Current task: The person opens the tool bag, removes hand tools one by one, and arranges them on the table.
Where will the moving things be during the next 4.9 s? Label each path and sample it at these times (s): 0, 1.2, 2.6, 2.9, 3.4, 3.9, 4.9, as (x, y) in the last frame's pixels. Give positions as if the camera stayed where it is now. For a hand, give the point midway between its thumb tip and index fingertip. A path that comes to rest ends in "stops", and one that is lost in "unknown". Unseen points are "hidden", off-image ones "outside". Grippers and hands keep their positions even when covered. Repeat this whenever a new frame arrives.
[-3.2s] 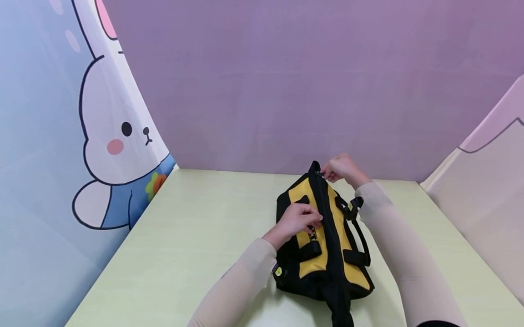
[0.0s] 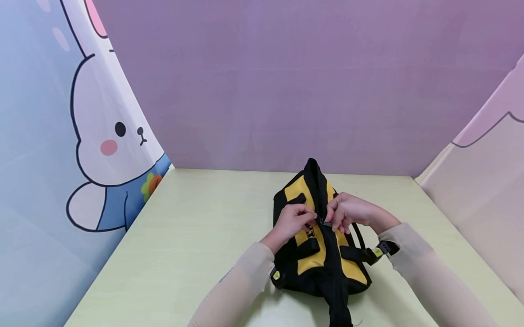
left hand: (316, 217) (314, 215) (298, 216) (303, 217) (305, 217) (315, 228) (297, 232)
right hand: (329, 226) (345, 260) (351, 319) (349, 307) (336, 248) (326, 230) (349, 233)

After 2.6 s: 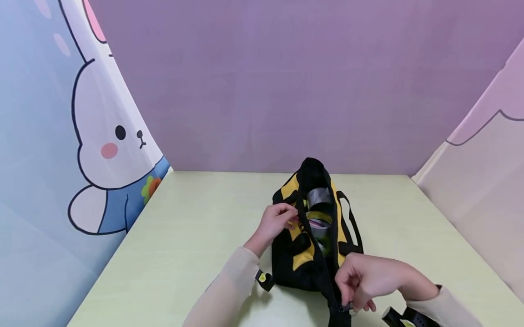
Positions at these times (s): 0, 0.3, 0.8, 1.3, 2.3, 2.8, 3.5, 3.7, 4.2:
left hand: (297, 213) (302, 213) (305, 213) (314, 223) (296, 228) (284, 231) (277, 237) (277, 236) (283, 230)
right hand: (351, 309) (349, 297) (335, 242) (324, 225) (347, 228) (353, 230) (356, 226) stops

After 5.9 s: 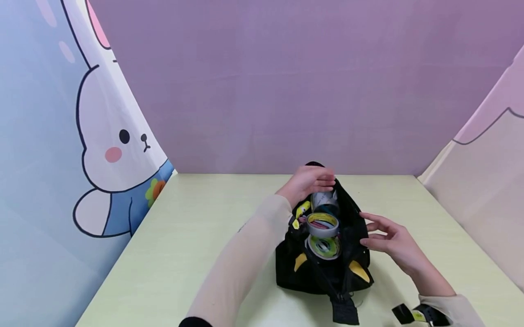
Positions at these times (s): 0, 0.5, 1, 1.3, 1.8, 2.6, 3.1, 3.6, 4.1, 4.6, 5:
white tape roll with yellow core: (323, 225) (323, 225) (323, 225) (323, 225) (322, 226) (326, 224) (329, 218) (333, 210) (333, 188) (320, 171) (300, 163)
left hand: (333, 172) (328, 195) (316, 211) (308, 215) (307, 226) (312, 220) (314, 213) (318, 203) (317, 184) (302, 167) (284, 161)

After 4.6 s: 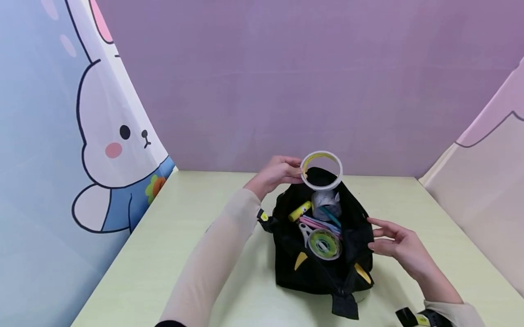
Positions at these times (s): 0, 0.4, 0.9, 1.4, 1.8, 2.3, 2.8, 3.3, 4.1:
white tape roll with yellow core: (322, 171) (302, 162) (269, 157) (237, 163) (210, 167) (180, 183) (173, 202) stops
left hand: (304, 167) (285, 160) (254, 158) (222, 165) (196, 172) (167, 189) (162, 208) (162, 210) (157, 206)

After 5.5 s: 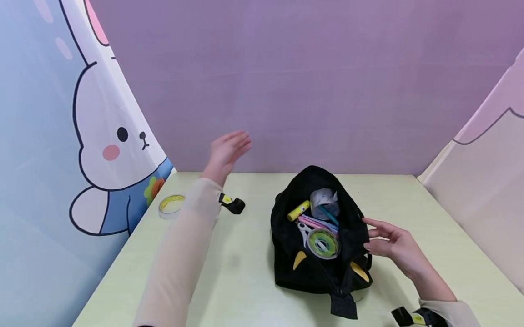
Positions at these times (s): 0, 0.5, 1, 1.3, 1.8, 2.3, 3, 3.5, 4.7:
thin white tape roll: (323, 243) (323, 243) (323, 243) (323, 243) (323, 243) (323, 243) (323, 243) (323, 241) (325, 214)
left hand: (244, 132) (292, 130) (323, 164) (334, 184) (323, 210) (313, 230) (312, 235) (313, 232) (314, 201)

